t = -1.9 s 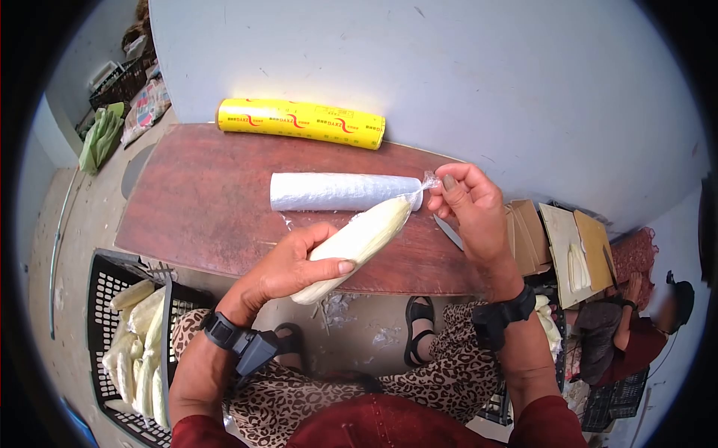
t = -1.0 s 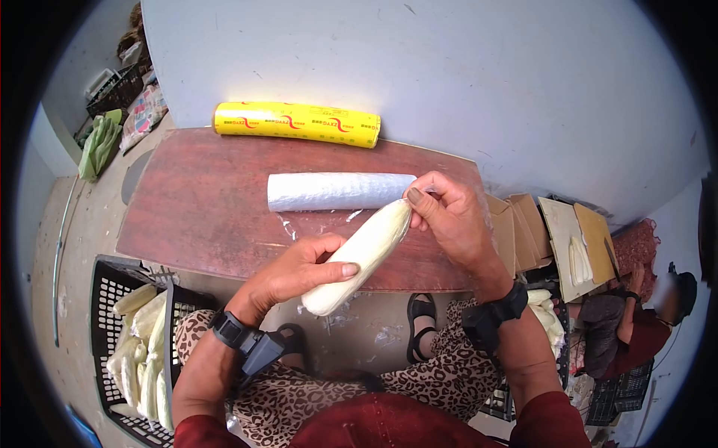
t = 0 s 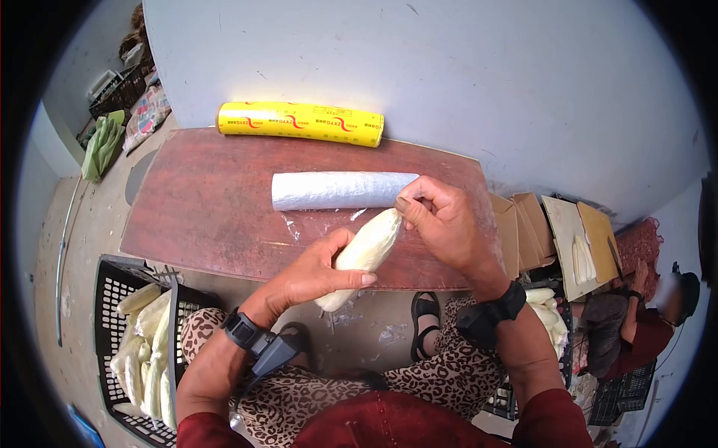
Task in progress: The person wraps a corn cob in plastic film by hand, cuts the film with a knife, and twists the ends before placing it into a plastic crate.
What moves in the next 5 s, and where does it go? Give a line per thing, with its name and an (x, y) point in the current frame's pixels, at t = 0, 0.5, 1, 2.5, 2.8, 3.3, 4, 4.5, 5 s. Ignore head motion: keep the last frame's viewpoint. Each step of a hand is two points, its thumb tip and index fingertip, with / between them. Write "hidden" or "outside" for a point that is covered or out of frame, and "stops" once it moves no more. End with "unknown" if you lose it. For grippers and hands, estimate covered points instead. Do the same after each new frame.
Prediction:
film-wrapped corn cob: (360, 258) (360, 261) (357, 263) (334, 292) (330, 289) (339, 282) (352, 276) stops
left hand: (377, 279)/(365, 253) (374, 275)/(372, 250) (374, 276)/(367, 255) (364, 278)/(363, 252) (355, 261)/(359, 244) (365, 257)/(371, 239) (378, 274)/(383, 251) (369, 281)/(368, 263) (379, 277)/(380, 257)
right hand: (397, 201)/(400, 207) (397, 202)/(401, 207) (394, 207)/(398, 213) (362, 241)/(369, 241) (398, 196)/(394, 203) outside (424, 241)/(431, 222) (385, 240)/(400, 258) (396, 244)/(402, 250)

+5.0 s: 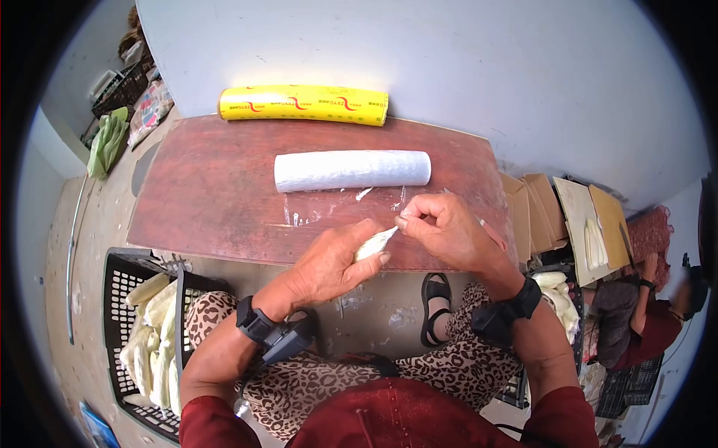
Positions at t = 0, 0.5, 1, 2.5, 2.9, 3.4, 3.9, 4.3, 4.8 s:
film-wrapped corn cob: (355, 262) (354, 262) (353, 268) (350, 277) (352, 276) (347, 281) (344, 278) (351, 281) (354, 282)
left hand: (384, 256)/(385, 235) (383, 258)/(377, 242) (387, 259)/(384, 247) (374, 241)/(377, 261) (384, 250)/(383, 260) (385, 238)/(387, 255) (371, 237)/(376, 251) (381, 240)/(383, 256) (379, 242)/(380, 261)
right hand: (401, 221)/(408, 228) (389, 223)/(403, 228) (394, 230)/(401, 238) (392, 220)/(398, 227) (401, 217)/(407, 231) (403, 215)/(409, 223) (402, 205)/(408, 217) (393, 228)/(398, 232) (394, 230)/(400, 230)

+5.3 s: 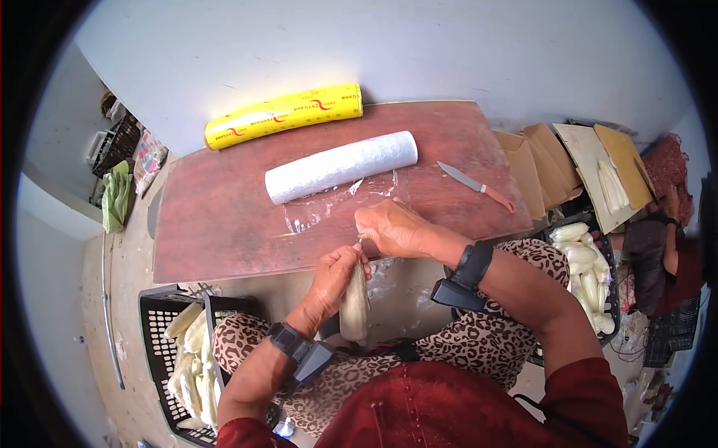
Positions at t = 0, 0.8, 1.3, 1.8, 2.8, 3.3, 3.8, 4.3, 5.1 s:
film-wrapped corn cob: (355, 298) (361, 309) (361, 309) (362, 307) (360, 310) (359, 310) (361, 309) (363, 312) (373, 308)
knife with orange handle: (478, 186) (478, 186) (444, 172) (477, 186) (377, 256) (375, 261) (372, 260) (384, 265) (378, 257)
left hand: (359, 244)/(364, 262) (366, 261)/(371, 272) (366, 260)/(369, 270) (364, 258)/(369, 269) (365, 260)/(370, 271) (364, 262)/(370, 272) (365, 264)/(372, 271) (364, 266)/(369, 272) (363, 258)/(372, 266)
right hand: (366, 228)/(370, 227) (371, 247)/(371, 245) (437, 175)/(443, 165) (483, 198)/(492, 189) (394, 264)/(396, 255) (397, 273)/(392, 262) (398, 279)/(393, 268) (410, 278)/(406, 270) (394, 274)/(395, 262)

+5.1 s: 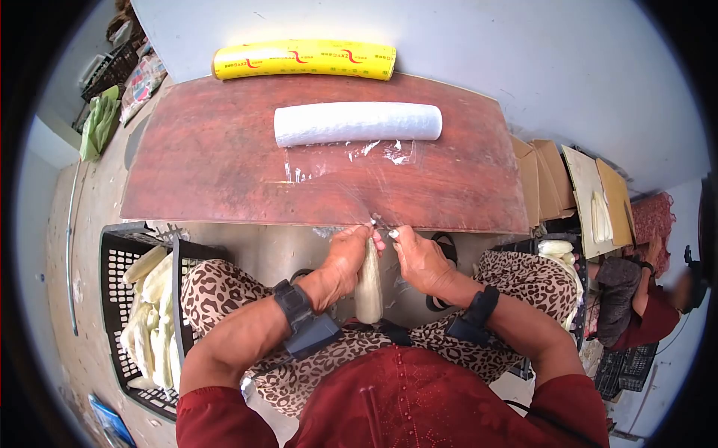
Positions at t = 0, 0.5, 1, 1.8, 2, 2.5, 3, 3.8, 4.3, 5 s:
film-wrapped corn cob: (369, 281) (370, 280) (362, 285) (360, 282) (359, 282) (365, 284) (354, 291) (363, 284) (353, 266) (364, 276)
knife with orange handle: (386, 226) (380, 230) (378, 229) (377, 230) (379, 231) (380, 234) (397, 229) (437, 209) (451, 191) (474, 180)
left hand: (368, 224)/(377, 235) (365, 224)/(376, 235) (368, 235)/(377, 245) (366, 230)/(375, 242) (365, 230)/(374, 243) (368, 237)/(377, 249) (367, 243)/(373, 256) (381, 239)/(388, 254) (372, 211)/(378, 230) (383, 216)/(393, 239)
right hand: (398, 248)/(402, 236) (395, 253)/(400, 244) (399, 254)/(398, 243) (402, 256)/(400, 242) (402, 257)/(401, 244) (403, 256)/(402, 243) (415, 240)/(418, 232) (452, 221)/(451, 216) (463, 200)/(461, 195) (391, 221)/(394, 224)

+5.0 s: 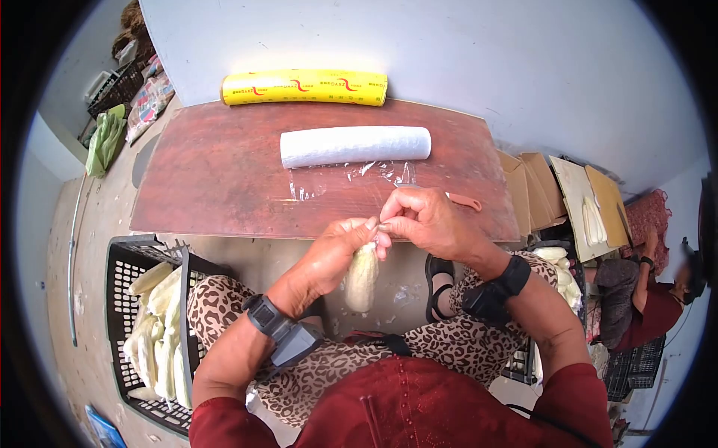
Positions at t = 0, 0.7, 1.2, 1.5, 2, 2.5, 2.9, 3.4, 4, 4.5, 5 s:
film-wrapped corn cob: (361, 274) (372, 257) (382, 256) (381, 253) (371, 251) (373, 254) (380, 253) (376, 256) (381, 260) (376, 255) (375, 252)
left hand: (377, 221)/(387, 242) (371, 199)/(390, 225) (383, 206)/(400, 218) (390, 218)/(402, 224) (390, 223)/(397, 228) (398, 229)/(404, 226) (402, 252)/(403, 232) (398, 264)/(397, 253) (399, 263)/(398, 253) (398, 263)/(396, 250) (395, 256)/(387, 245)
right hand: (384, 225)/(386, 228) (383, 211)/(394, 218) (392, 206)/(395, 200) (397, 203)/(398, 197) (396, 198)/(410, 214) (398, 210)/(411, 216) (405, 215)/(414, 215) (434, 166)/(445, 172) (393, 226)/(408, 236) (405, 215)/(406, 212) outside/(466, 434)

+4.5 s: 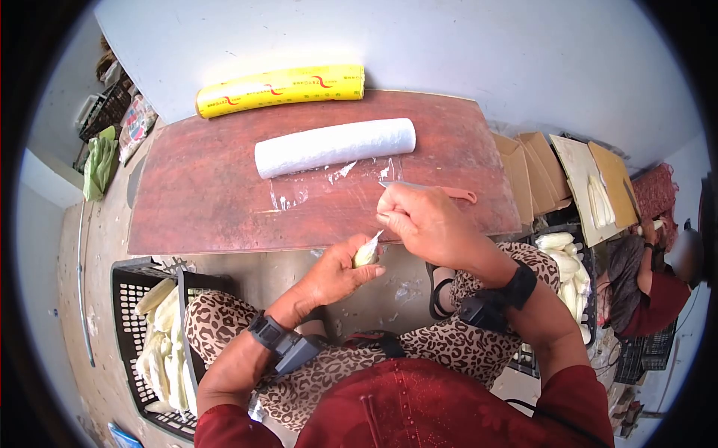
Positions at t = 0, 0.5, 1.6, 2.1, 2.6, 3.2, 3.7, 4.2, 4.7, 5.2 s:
film-wrapped corn cob: (359, 264) (357, 261) (353, 261) (354, 254) (353, 267) (350, 268) (348, 277) (343, 273) (344, 277) (347, 272)
left hand: (383, 271)/(380, 257) (378, 265)/(369, 252) (369, 272)/(361, 243) (373, 269)/(361, 241) (367, 251)/(373, 227) (376, 263)/(368, 237) (368, 252)/(380, 236) (380, 266)/(375, 243) stops
right hand: (380, 224)/(383, 220) outside (367, 230)/(386, 233) (379, 228)/(391, 226) (386, 214)/(392, 213) (381, 215)/(387, 212) (385, 207)/(387, 207) (370, 201)/(374, 197) (371, 224)/(373, 224) (374, 216)/(376, 216)

